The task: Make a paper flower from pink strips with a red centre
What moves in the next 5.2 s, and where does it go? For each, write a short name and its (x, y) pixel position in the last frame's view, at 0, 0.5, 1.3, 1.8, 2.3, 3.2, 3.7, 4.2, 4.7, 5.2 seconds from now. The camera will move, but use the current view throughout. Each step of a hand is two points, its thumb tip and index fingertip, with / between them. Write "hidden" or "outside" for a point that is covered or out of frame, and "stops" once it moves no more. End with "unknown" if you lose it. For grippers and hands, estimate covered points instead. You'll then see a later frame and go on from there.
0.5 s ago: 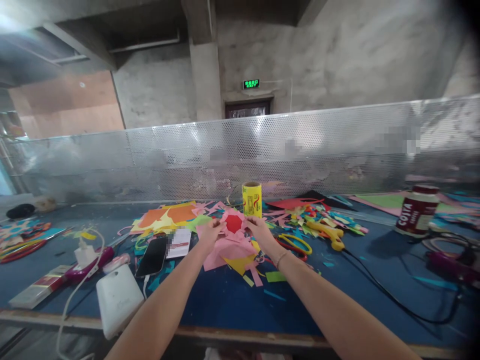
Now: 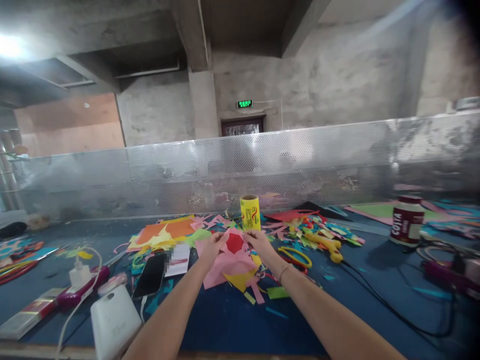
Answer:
pink paper flower with red centre: (234, 243) (231, 242) (223, 234) (217, 229) (221, 232) (224, 235) (227, 237) (221, 232) (216, 229) (217, 229)
red and yellow handled scissors: (293, 257) (293, 257) (285, 264) (262, 234) (254, 237) (256, 235) (251, 237) (251, 237) (251, 236) (251, 249)
left hand: (230, 235)/(226, 240) (231, 237)/(226, 235) (227, 237)/(220, 233) (220, 232)/(215, 232) (226, 237)/(220, 232) (229, 239)/(223, 235) (231, 241)/(225, 235) (225, 236)/(218, 230) (220, 232)/(214, 227) (221, 231)/(215, 227)
right hand: (242, 234)/(246, 240) (238, 238)/(240, 238) (283, 262)/(279, 256) (261, 237)/(263, 231) (244, 231)/(249, 227) (243, 233)/(251, 226) (239, 239)/(245, 232) unknown

